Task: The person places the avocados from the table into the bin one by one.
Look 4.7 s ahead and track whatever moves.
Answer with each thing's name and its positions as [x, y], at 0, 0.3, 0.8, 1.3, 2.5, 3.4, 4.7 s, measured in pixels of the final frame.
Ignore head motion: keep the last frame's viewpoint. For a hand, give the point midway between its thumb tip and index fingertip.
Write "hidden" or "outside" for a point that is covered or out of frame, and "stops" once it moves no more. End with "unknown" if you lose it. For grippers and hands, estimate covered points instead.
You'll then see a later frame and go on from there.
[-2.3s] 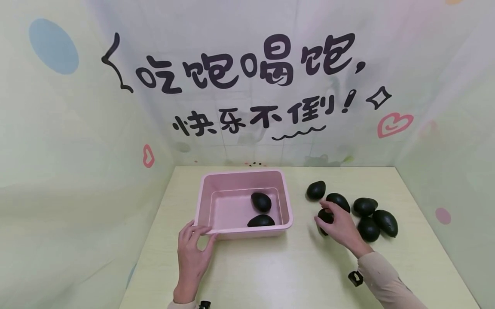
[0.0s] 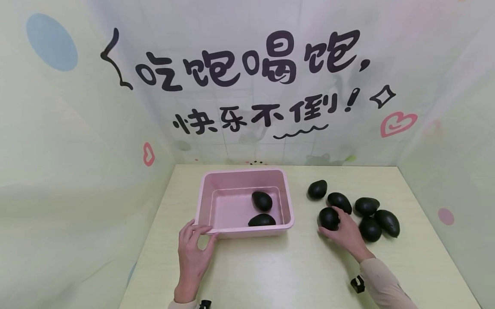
dark green avocado: [329, 220] [330, 219] [331, 219] [332, 219] [332, 213] [332, 209] [329, 208]
right hand: [319, 216] [320, 215] [322, 215] [322, 215] [323, 209] [322, 206] [319, 206]

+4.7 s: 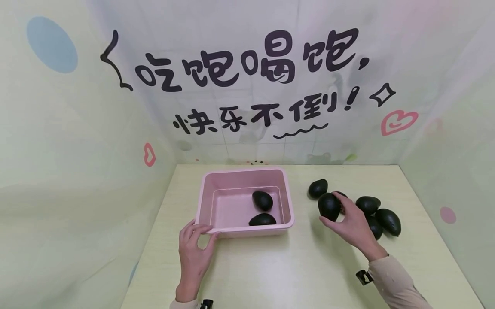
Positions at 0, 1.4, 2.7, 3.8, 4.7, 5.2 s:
dark green avocado: [329, 207] [327, 206] [321, 205] [315, 204] [308, 203] [305, 203]
right hand: [319, 205] [317, 204] [312, 204] [305, 203] [298, 201] [295, 201]

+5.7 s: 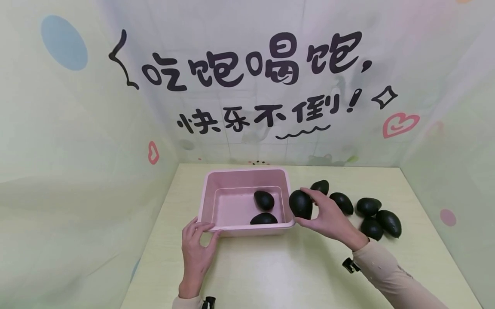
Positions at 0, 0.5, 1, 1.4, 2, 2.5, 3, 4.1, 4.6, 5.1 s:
dark green avocado: [301, 205] [295, 206] [292, 205] [288, 204] [285, 200] [283, 197] [281, 196] [275, 218] stops
right hand: [291, 203] [286, 206] [282, 204] [278, 202] [275, 199] [273, 195] [269, 195] [277, 195] [281, 196] [285, 198]

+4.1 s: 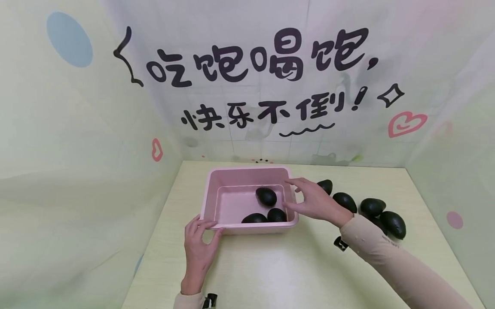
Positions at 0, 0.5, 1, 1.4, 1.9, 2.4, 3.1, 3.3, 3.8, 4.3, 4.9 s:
right hand: [277, 191] [282, 193] [286, 194] [291, 195] [293, 197] [297, 199] [303, 201] [306, 201] [312, 202] [320, 201] [332, 200]

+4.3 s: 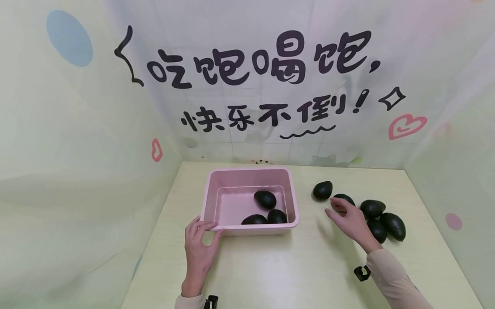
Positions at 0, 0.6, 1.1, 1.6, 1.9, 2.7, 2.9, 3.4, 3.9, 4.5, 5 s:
dark green avocado: [377, 231] [377, 231] [377, 231] [377, 231] [377, 231] [371, 228] [372, 230] [371, 230] [371, 227] [369, 223] [363, 218]
right hand: [322, 203] [334, 203] [351, 201] [363, 206] [363, 212] [358, 224] [359, 225] [358, 226] [357, 223] [353, 217] [347, 213]

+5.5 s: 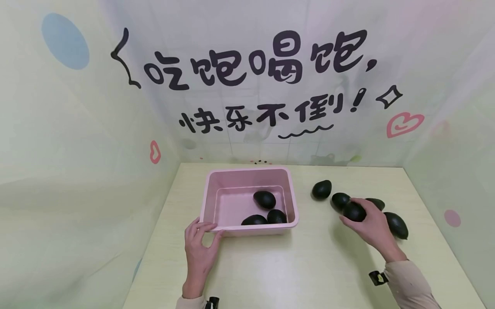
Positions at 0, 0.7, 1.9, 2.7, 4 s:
dark green avocado: [354, 212] [345, 206] [330, 195] [323, 190] [292, 194]
right hand: [339, 208] [329, 202] [315, 192] [306, 188] [276, 193]

